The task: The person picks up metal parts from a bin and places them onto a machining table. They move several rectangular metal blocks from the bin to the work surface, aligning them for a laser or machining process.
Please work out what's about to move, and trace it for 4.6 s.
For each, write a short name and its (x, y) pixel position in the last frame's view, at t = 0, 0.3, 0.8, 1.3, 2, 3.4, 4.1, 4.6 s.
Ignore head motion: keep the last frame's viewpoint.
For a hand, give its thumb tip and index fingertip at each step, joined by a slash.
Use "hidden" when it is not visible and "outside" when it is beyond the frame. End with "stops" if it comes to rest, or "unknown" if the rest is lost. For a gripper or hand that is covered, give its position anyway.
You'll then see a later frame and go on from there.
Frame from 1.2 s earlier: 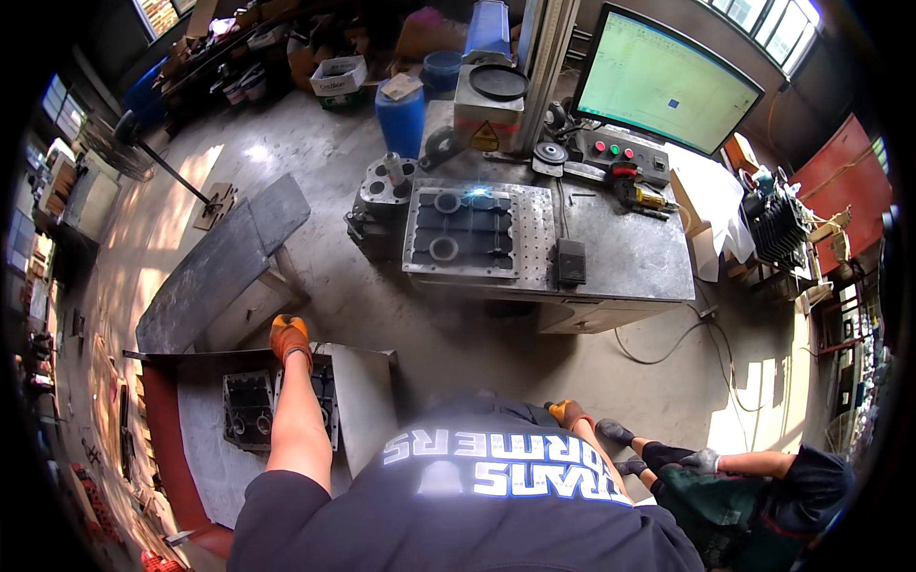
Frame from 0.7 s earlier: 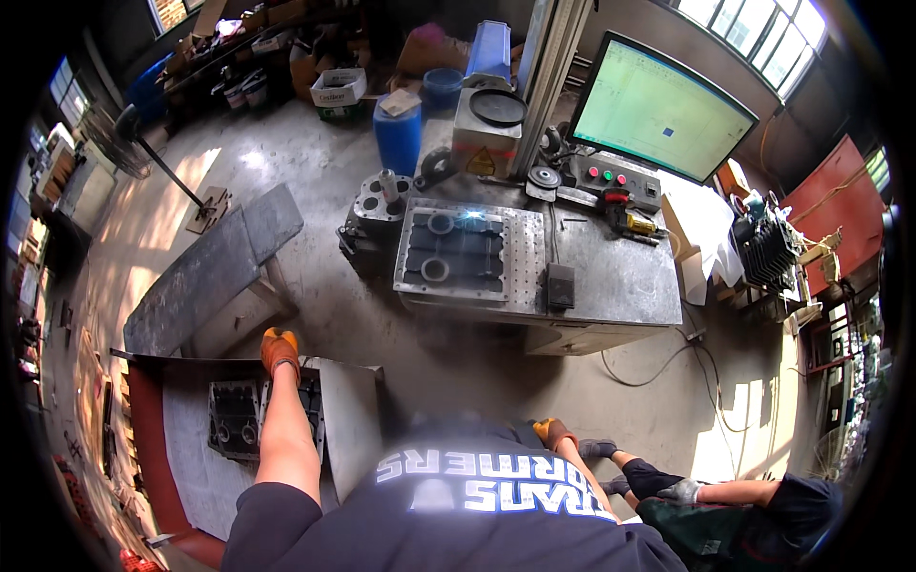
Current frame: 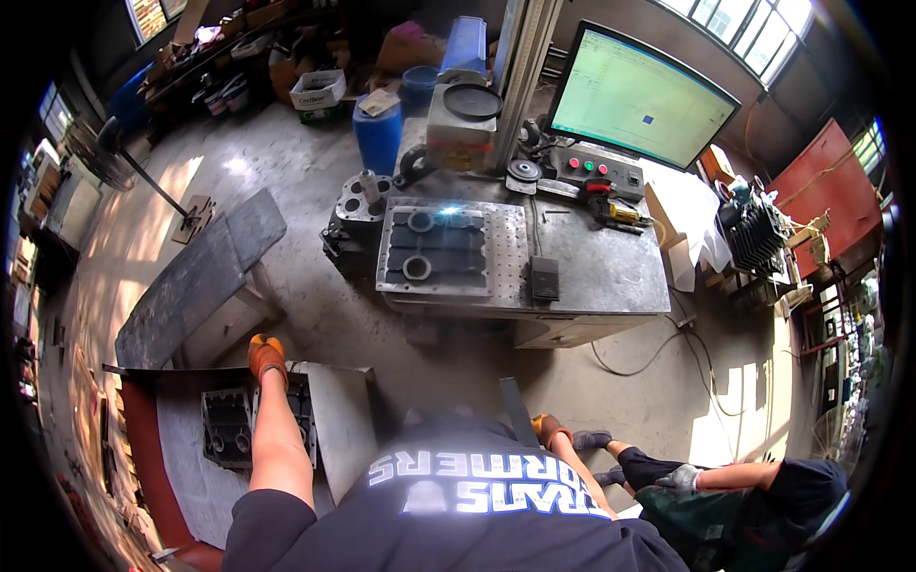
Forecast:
left hand: (272, 339)/(269, 337) (273, 341)/(270, 339) (270, 339)/(267, 338) (270, 338)/(266, 336) (323, 270)/(330, 266) (372, 240)/(377, 242) stops
right hand: (525, 420)/(526, 435) (527, 423)/(528, 438) (532, 419)/(533, 432) (553, 304)/(541, 299) (517, 274)/(512, 270) (508, 261)/(508, 263) (512, 264)/(503, 265) (501, 273)/(504, 269)

